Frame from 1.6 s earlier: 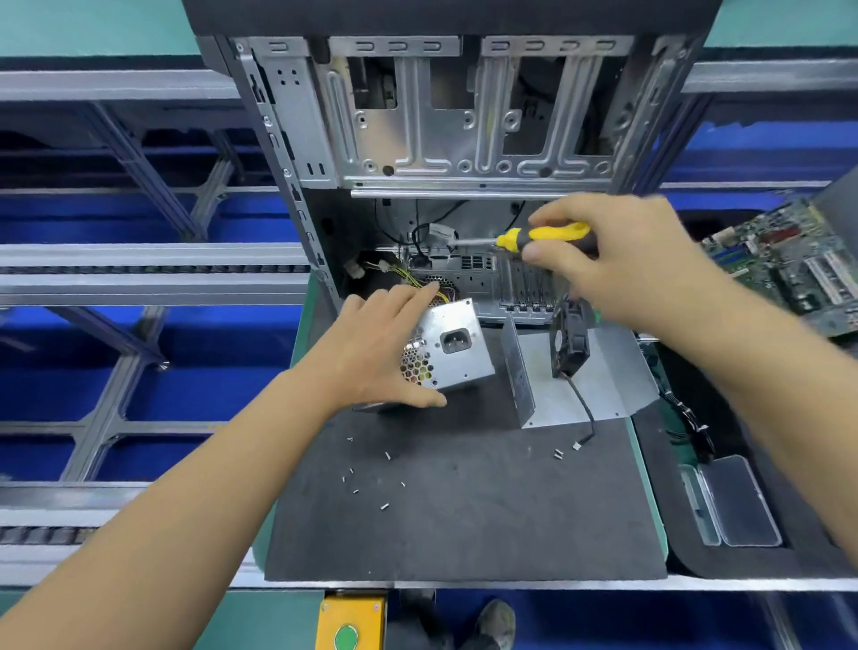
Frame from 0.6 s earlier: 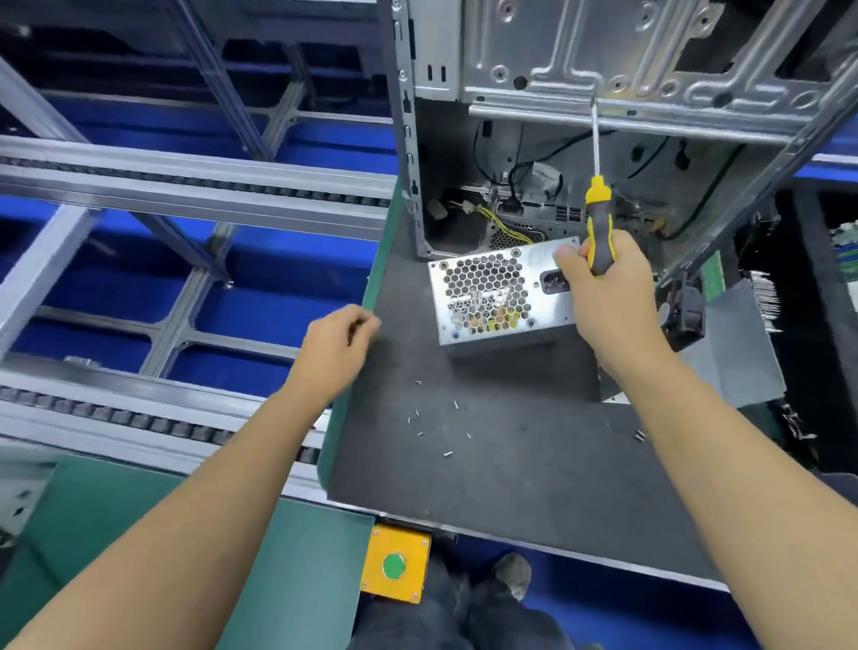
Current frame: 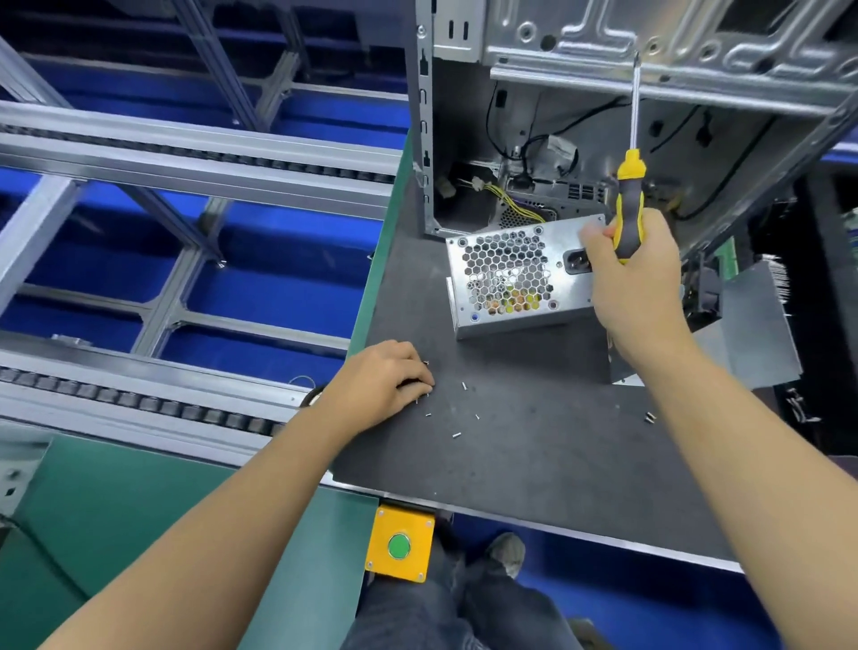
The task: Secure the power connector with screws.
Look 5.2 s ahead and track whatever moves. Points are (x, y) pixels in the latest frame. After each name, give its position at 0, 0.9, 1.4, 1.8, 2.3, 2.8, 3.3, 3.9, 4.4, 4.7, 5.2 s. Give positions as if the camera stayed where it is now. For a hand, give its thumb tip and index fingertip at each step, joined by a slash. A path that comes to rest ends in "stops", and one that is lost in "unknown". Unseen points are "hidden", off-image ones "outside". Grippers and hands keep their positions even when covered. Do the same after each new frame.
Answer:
yellow and black screwdriver: (631, 169) (649, 180) (641, 181) (656, 225) (665, 240) (663, 247) (681, 225) (716, 227) (674, 218) (667, 221) (649, 200)
metal power supply unit: (526, 276) (525, 281) (553, 297) (571, 261) (571, 261) (571, 261) (571, 261) (571, 261) (564, 261) stops
small silver screw: (428, 395) (422, 395) (462, 342) (503, 288) (571, 197) (574, 206) (580, 212) (593, 232) (582, 243) (581, 245) (587, 240)
left hand: (426, 383)/(431, 382) (420, 372)/(418, 372) (588, 245)/(592, 229) (564, 221)/(574, 203) (552, 207)/(558, 187) (555, 212)/(562, 192) (559, 220)/(572, 198) (547, 195)/(560, 191) (539, 186)/(558, 196) (542, 185)/(562, 200) (543, 186)/(565, 202)
right hand: (591, 224)/(607, 241) (601, 233)/(614, 248) (598, 233)/(610, 250) (682, 234)/(659, 256) (722, 230)/(688, 256) (715, 234)/(697, 270) (719, 226)/(723, 231) (764, 209)/(753, 224) (687, 202)/(708, 201) (680, 205)/(698, 201) (628, 206)/(670, 130)

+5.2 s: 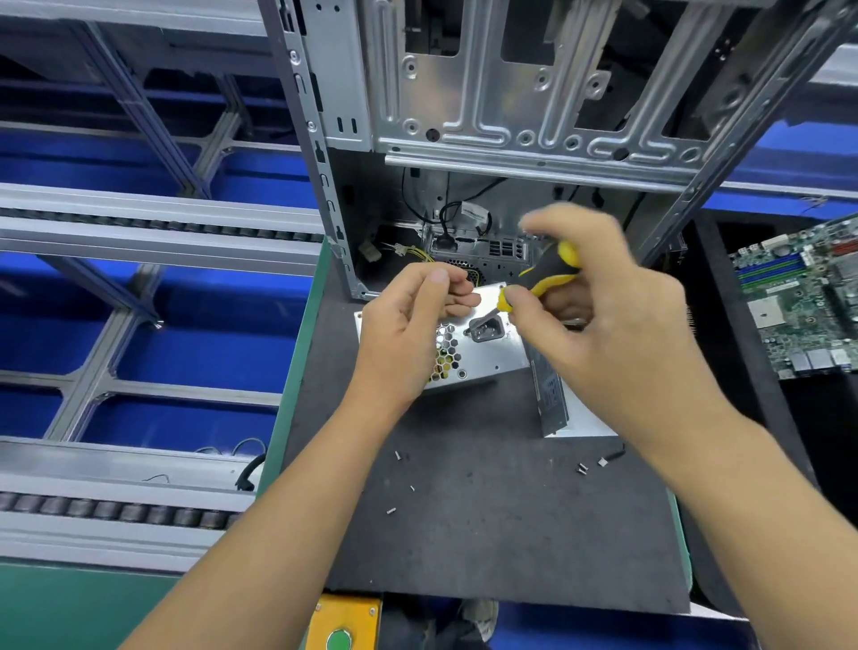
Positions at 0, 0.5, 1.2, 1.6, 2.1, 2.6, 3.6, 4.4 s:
yellow and black screwdriver: (523, 288) (484, 307) (481, 309) (486, 311) (469, 305) (482, 303) (490, 267) (512, 288)
left hand: (438, 267)/(464, 278) (448, 273)/(476, 289) (456, 270)/(486, 294) (457, 267)/(487, 292) (456, 264)/(488, 298) (449, 256)/(483, 283) (437, 249)/(476, 275) (448, 249)/(472, 265)
right hand: (508, 292)/(529, 228) (467, 250)/(514, 250) (485, 257)/(538, 262) (509, 265)/(547, 267) (483, 263)/(514, 261) (503, 270)/(543, 266) (509, 267)/(498, 252) (519, 255)/(546, 265)

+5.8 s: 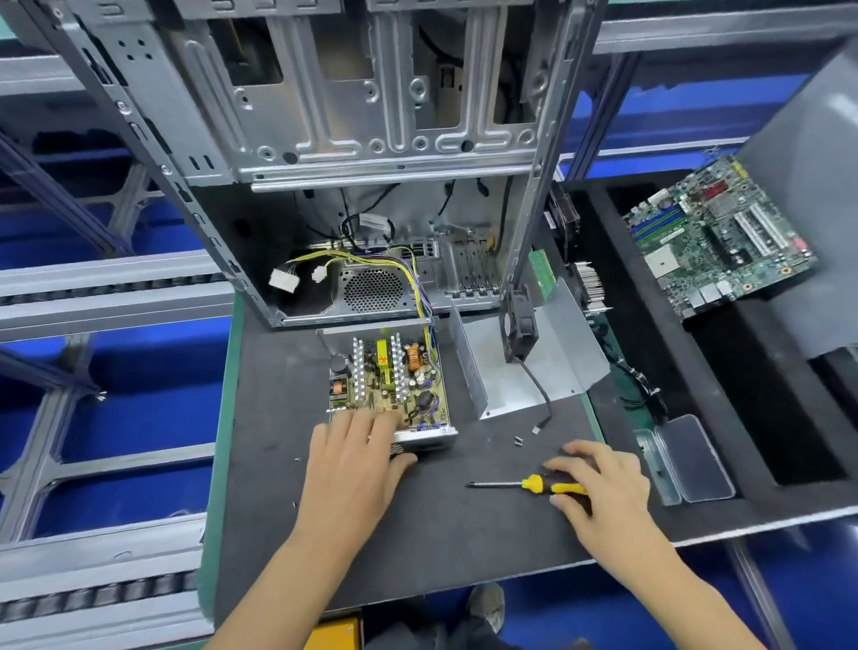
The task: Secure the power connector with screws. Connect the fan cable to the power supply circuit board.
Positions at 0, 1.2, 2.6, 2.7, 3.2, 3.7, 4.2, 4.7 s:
yellow and black screwdriver: (535, 484) (509, 489) stops
metal power supply unit: (386, 382) (365, 372) (381, 381) stops
black cooling fan with cable: (517, 324) (362, 413) (373, 429) (378, 426) (378, 433) stops
left hand: (406, 460)/(387, 428) (361, 454)/(335, 366) (352, 412)/(356, 421) (356, 418)/(364, 420) (386, 444)/(356, 443) (386, 446)/(364, 430) stops
right hand: (554, 511)/(548, 477) (383, 409)/(356, 386) (464, 417)/(460, 425) (462, 414)/(453, 423) (437, 376)/(425, 380) (453, 366)/(433, 369) (472, 401)/(449, 393) (464, 410)/(453, 405)

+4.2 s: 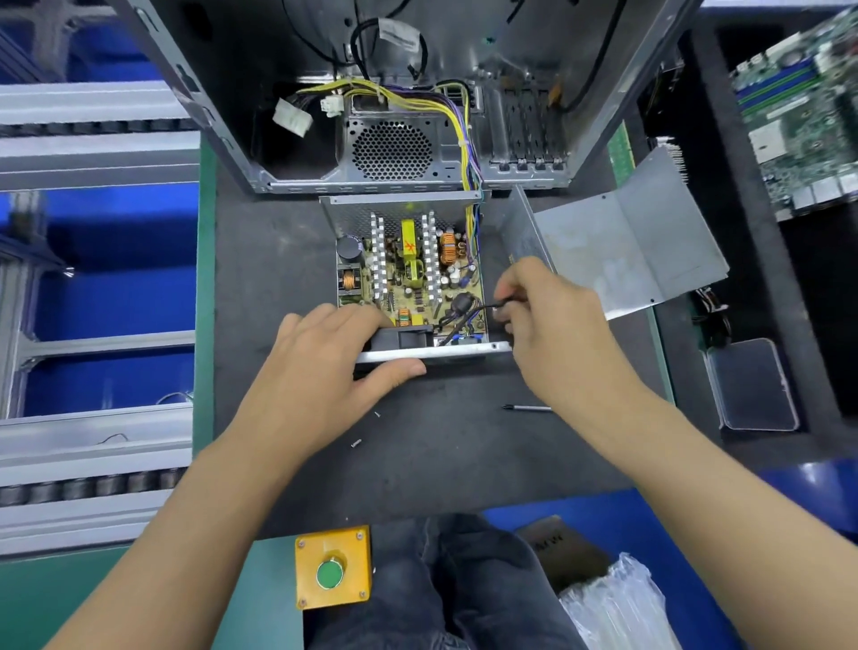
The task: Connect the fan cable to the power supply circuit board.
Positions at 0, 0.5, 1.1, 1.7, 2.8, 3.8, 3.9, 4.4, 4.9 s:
metal power supply unit: (409, 277) (409, 277) (407, 277) (413, 276) (413, 278) (405, 278) (405, 281) (421, 305) (415, 231)
black cooling fan with cable: (399, 339) (398, 339) (399, 339) (398, 339) (398, 340) (385, 336) (386, 335) (395, 318) (376, 233)
left hand: (417, 360)/(384, 341) (416, 359)/(382, 341) (416, 361)/(385, 340) (416, 361)/(384, 343) (416, 358)/(384, 343) (403, 371)/(387, 314) (387, 365)/(371, 328) (380, 272)/(379, 266) (352, 151)/(348, 166)
right hand: (526, 309)/(499, 296) (513, 320)/(509, 314) (493, 322)/(486, 312) (491, 326)/(480, 319) (476, 323)/(477, 319) (421, 317)/(409, 319) (423, 314)/(411, 320) (450, 264)/(429, 242) (434, 158)/(447, 159)

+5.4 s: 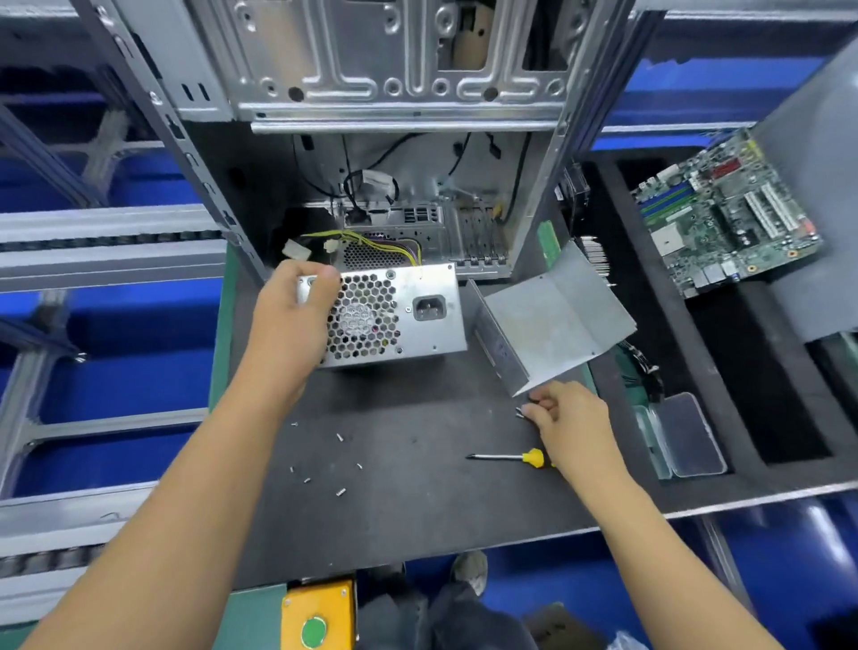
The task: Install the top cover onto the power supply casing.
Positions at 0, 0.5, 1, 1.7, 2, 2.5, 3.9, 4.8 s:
metal power supply unit: (386, 315) (388, 318) (377, 328) (376, 328) (375, 330) (376, 329) (387, 327) (385, 323)
thick silver screw: (520, 410) (474, 357) (404, 277) (405, 275) (403, 275) (401, 271) (388, 264) (379, 263)
left hand: (331, 264)/(337, 276) (335, 274)/(344, 282) (343, 288)/(349, 284) (387, 253)/(342, 288) (384, 255)/(343, 288) (385, 251)/(344, 290) (365, 252)/(358, 268) (351, 254)/(348, 267)
right hand: (529, 407)/(530, 402) (522, 421)/(519, 417) (414, 286)/(411, 278) (414, 281)/(411, 276) (411, 281)/(409, 277) (408, 275)/(403, 273) (399, 264)/(392, 280) (387, 262)/(380, 279)

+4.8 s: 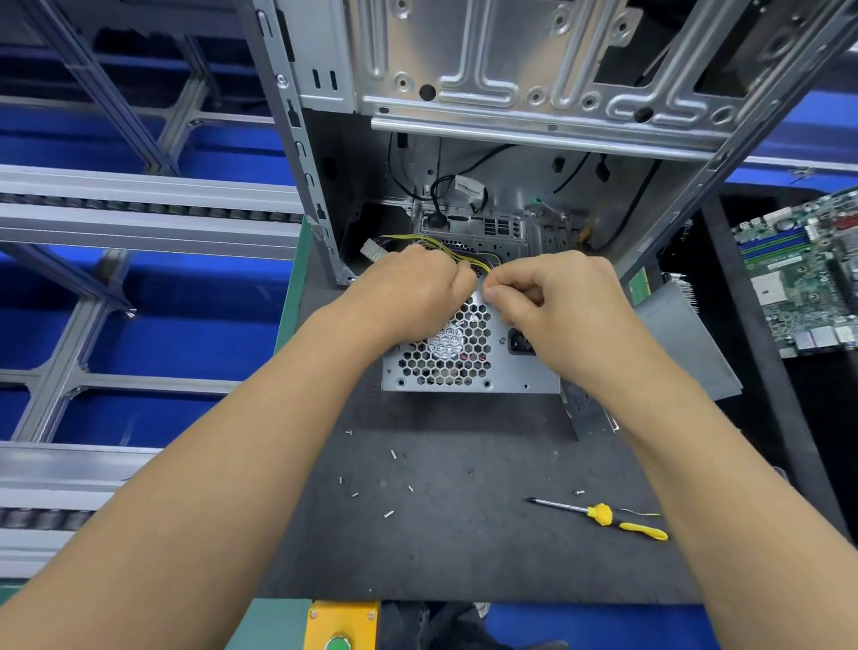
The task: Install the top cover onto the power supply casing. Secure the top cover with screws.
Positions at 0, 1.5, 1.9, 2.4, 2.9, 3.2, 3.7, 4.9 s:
yellow and black screwdriver: (602, 515) (609, 496) (682, 275) (621, 279) (604, 264) (573, 225) (565, 252) (532, 259)
thick silver screw: (484, 287) hidden hidden (506, 294) (515, 293) (514, 286) (503, 303) hidden
left hand: (441, 266)/(438, 282) (479, 282)/(433, 290) (480, 285)/(434, 294) (482, 284)/(430, 296) (482, 281)/(430, 296) (489, 275)/(456, 296) (494, 314)/(484, 330) (487, 305)/(481, 307)
right hand: (489, 285)/(480, 304) (633, 521)/(620, 498) (713, 298)/(706, 292) (643, 243)/(644, 259) (583, 236)/(623, 230) (531, 242)/(557, 219) (542, 235)/(553, 205) (495, 197)/(520, 199)

